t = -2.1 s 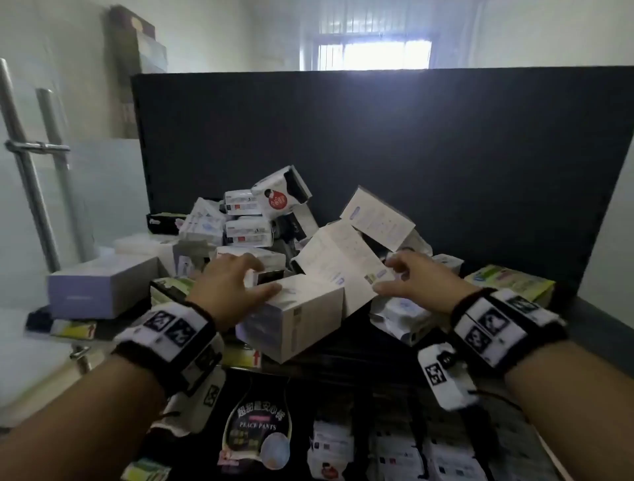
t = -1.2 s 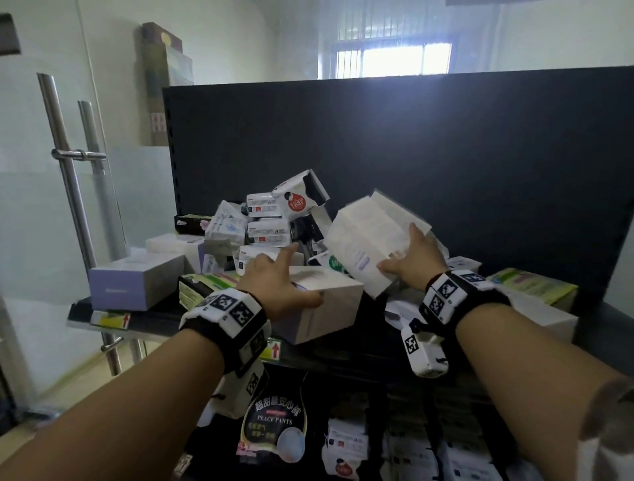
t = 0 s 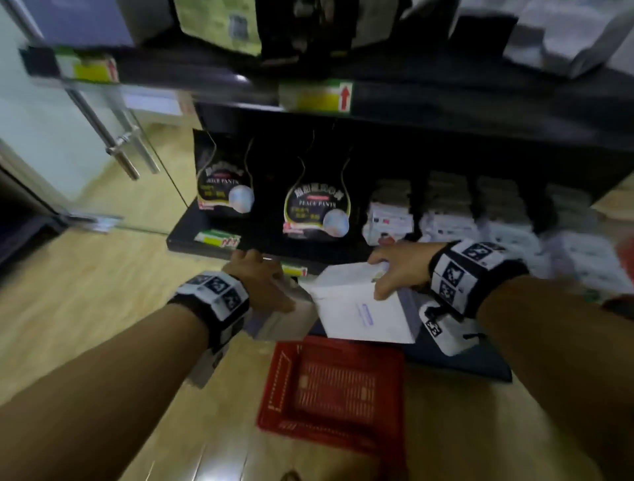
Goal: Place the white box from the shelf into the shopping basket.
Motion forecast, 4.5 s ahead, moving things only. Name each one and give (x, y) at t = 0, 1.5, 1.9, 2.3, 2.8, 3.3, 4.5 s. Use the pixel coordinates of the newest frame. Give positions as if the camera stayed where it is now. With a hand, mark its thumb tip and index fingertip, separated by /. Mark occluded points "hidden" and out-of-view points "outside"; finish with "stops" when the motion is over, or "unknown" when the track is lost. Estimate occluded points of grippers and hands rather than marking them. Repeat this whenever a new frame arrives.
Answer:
white box with purple end: (282, 313) (312, 377) stops
white box with purple logo: (362, 303) (352, 375) stops
white box with purple logo: outside outside outside outside outside (633, 70) (575, 73)
left hand: (297, 307)/(282, 272) (302, 384)/(306, 372) unknown
right hand: (370, 297)/(368, 261) (367, 382)/(365, 370) unknown

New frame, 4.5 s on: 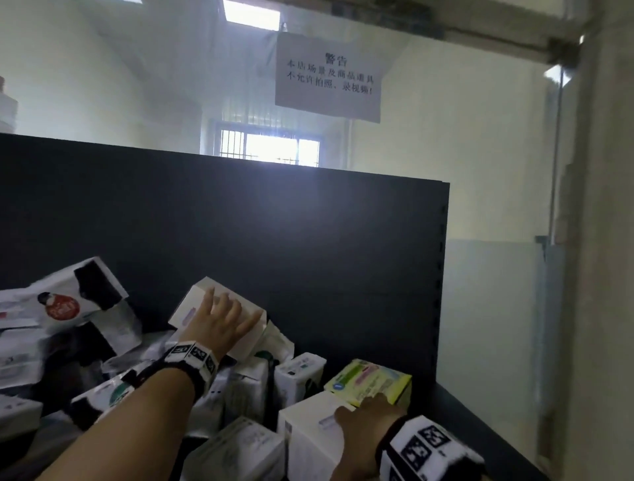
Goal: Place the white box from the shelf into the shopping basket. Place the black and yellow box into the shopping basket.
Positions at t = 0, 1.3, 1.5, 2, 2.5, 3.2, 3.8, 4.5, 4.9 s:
white box with purple end: (216, 315) outside outside hidden hidden hidden hidden hidden hidden
white box with purple logo: (317, 431) outside outside hidden hidden hidden hidden hidden hidden
left hand: (226, 341)/(260, 303) outside outside unknown
right hand: (339, 421)/(350, 405) outside/(302, 409) outside unknown

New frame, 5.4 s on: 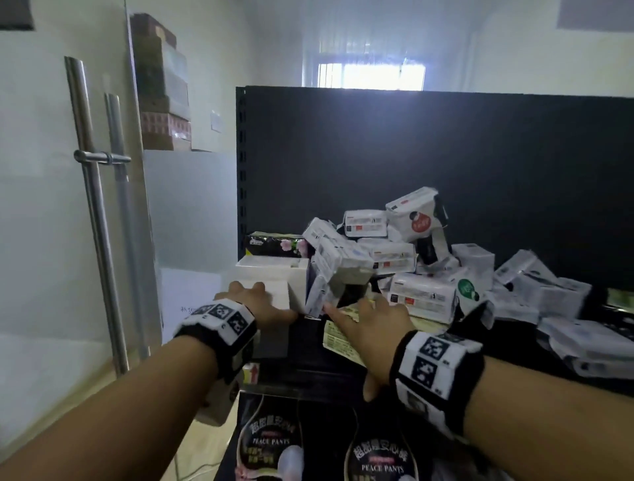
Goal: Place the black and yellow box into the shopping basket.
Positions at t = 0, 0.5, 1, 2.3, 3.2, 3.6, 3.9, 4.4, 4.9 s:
purple and white box: (266, 319) (273, 314) (288, 315) (392, 402) outside outside outside hidden hidden
black and yellow box: (352, 337) (349, 316) (416, 321) (564, 463) outside outside outside hidden hidden
left hand: (300, 314)/(262, 292) (309, 296)/(280, 299) (324, 294)/(295, 302) (452, 374)/(401, 405) unknown
right hand: (365, 386)/(329, 301) (381, 341)/(352, 263) (456, 321)/(406, 250) (621, 480)/(512, 384) outside outside outside outside outside

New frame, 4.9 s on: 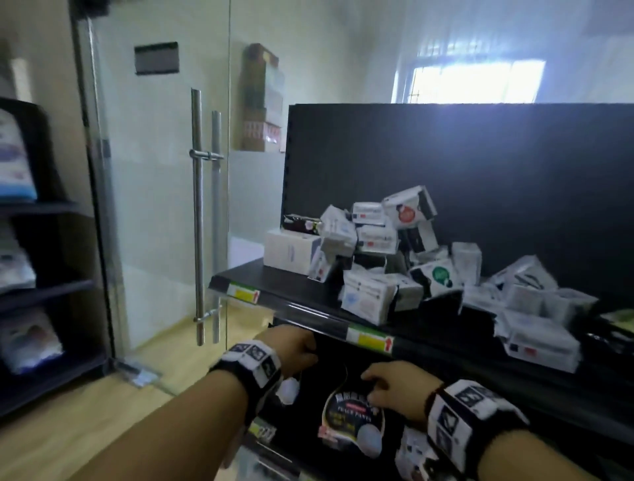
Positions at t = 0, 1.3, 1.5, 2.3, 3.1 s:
white box with purple end: (291, 251) (287, 251) (281, 254) (281, 260) (274, 254)
black and yellow box: (301, 224) (301, 224) (301, 224) (304, 235) (272, 216)
left hand: (317, 362)/(313, 354) (268, 217)/(269, 217) (277, 216)/(277, 213) (285, 240)/(295, 219) (256, 219)/(269, 199)
right hand: (368, 396)/(359, 380) (288, 252)/(308, 235) (278, 256)/(304, 240) (285, 266)/(299, 244) (266, 253)/(293, 242)

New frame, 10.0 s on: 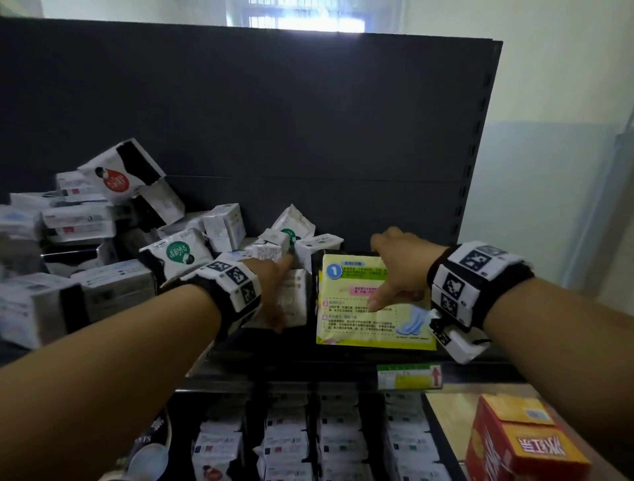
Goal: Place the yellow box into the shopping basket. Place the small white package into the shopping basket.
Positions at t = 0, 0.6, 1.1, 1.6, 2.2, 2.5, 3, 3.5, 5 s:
yellow box with black sides: (374, 303) (307, 323) outside outside outside outside hidden hidden hidden
small white package: (284, 300) (201, 318) outside outside outside outside hidden hidden hidden
white package with red logo: (121, 172) (121, 172) (121, 172) (121, 172) (121, 172) (121, 172) (121, 172) (121, 172) (91, 148)
white package with blue print: (12, 223) (12, 223) (12, 223) (12, 223) (12, 223) (12, 223) (12, 223) (12, 223) (2, 198)
left hand: (286, 334)/(290, 264) (211, 344)/(220, 270) outside/(64, 473) outside outside outside (5, 434)/(36, 399) outside/(0, 266) outside
right hand: (368, 312)/(373, 256) (309, 340)/(340, 260) outside/(165, 448) outside outside outside (105, 448)/(131, 435) (93, 275)/(104, 276) (100, 174)/(117, 127)

